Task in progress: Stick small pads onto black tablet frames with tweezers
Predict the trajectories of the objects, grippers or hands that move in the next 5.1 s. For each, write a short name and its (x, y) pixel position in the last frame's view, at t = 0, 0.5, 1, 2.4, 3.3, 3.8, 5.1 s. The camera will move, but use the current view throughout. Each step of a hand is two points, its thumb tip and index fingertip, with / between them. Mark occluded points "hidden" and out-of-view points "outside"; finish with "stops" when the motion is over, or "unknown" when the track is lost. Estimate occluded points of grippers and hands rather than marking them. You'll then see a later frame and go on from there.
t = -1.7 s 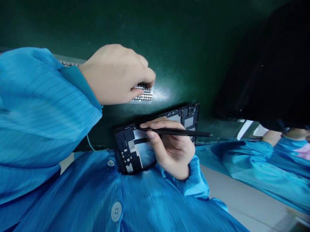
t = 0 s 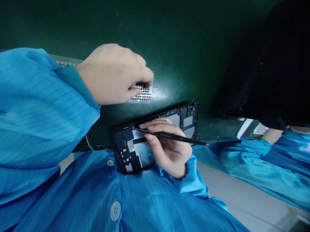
black tweezers: (170, 136) (168, 138) (231, 61) (217, 122) (187, 82) (229, 118) (243, 95)
left hand: (139, 86)/(142, 86) (139, 86)/(142, 86) (137, 85)/(140, 87) (142, 84)/(142, 83) (139, 85)/(142, 85) (150, 81)/(143, 83) (152, 83)/(146, 82)
right hand: (145, 134)/(146, 130) (142, 134)/(142, 130) (192, 73)/(196, 66) (183, 116)/(194, 110) (155, 94)/(160, 89) (196, 113)/(201, 111) (201, 104)/(196, 96)

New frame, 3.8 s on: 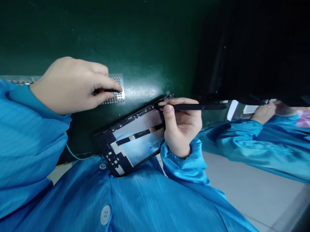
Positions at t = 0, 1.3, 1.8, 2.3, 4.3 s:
black tweezers: (191, 107) (189, 85) (207, 150) (212, 174) outside
black tablet frame: (137, 136) (137, 136) (147, 134) (156, 136) hidden
left hand: (114, 86)/(118, 88) (116, 88)/(119, 87) (129, 142)/(121, 117) (139, 149)/(124, 113) unknown
right hand: (165, 107)/(168, 104) (159, 99)/(157, 92) (183, 145)/(190, 143) (189, 155)/(185, 155) (264, 128)/(245, 111)

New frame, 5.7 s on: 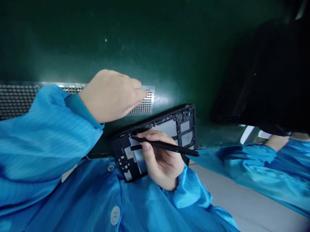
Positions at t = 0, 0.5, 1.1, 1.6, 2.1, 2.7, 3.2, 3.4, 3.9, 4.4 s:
black tweezers: (166, 146) (202, 103) (183, 83) (177, 141) (177, 148) (176, 150) (180, 147) (179, 152) (174, 154) (176, 160)
left hand: (141, 98)/(134, 100) (132, 100)/(132, 100) (134, 100)/(139, 97) (132, 99)/(139, 97) (133, 99)/(138, 97) (133, 99)/(139, 96) (133, 99)/(141, 96) (133, 98)/(140, 95) (135, 98)/(139, 96) (130, 100)/(137, 95)
right hand: (145, 143)/(145, 139) (159, 114)/(159, 105) (158, 94)/(157, 89) (156, 138)/(158, 133) (156, 149)/(156, 143) (154, 148)/(153, 146) (158, 145)/(159, 141) (157, 149)/(158, 145) (155, 151)/(155, 150) (155, 152)/(154, 149)

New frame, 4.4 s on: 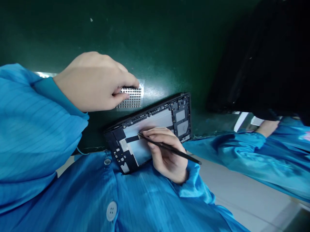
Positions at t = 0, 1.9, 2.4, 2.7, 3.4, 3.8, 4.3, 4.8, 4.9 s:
black tweezers: (170, 149) hidden hidden hidden (222, 55) (172, 51) (174, 51) (177, 124) (175, 125)
black tablet frame: (148, 133) (148, 133) (163, 128) (174, 143) (148, 133) stops

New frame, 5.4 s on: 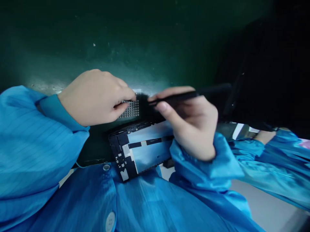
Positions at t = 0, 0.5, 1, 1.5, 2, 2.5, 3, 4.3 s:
black tweezers: (189, 95) (168, 85) (210, 128) (214, 118) (170, 87) (219, 126) (210, 129) (218, 166)
black tablet frame: (145, 144) (145, 144) (145, 144) (145, 144) (145, 144) (145, 144) (145, 144) (161, 142)
left hand: (123, 99)/(128, 101) (123, 101)/(128, 100) (128, 99)/(130, 99) (131, 98)/(128, 98) (128, 99)/(129, 100) (136, 101)/(130, 98) (138, 103)/(130, 95) (156, 153)/(135, 123)
right hand: (153, 107)/(154, 100) (144, 97)/(144, 94) (185, 123)/(191, 119) (170, 117)/(173, 110) (147, 100)/(146, 96) (197, 117)/(200, 115) (182, 123)/(188, 117) (198, 158)/(201, 157)

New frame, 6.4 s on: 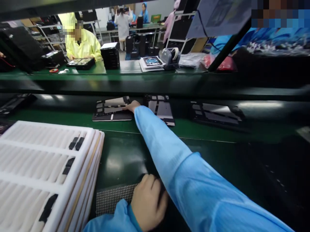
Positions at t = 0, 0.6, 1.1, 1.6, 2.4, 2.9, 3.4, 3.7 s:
black tweezers: hidden hidden (224, 197) (200, 191) outside (214, 212) (199, 203) (213, 219)
black tablet frame: hidden (202, 218) outside stops
left hand: (165, 190)/(161, 186) (189, 224)/(175, 189) (169, 192)/(170, 185) (171, 198)/(173, 192) (170, 197)/(171, 193) (168, 198)/(170, 195) stops

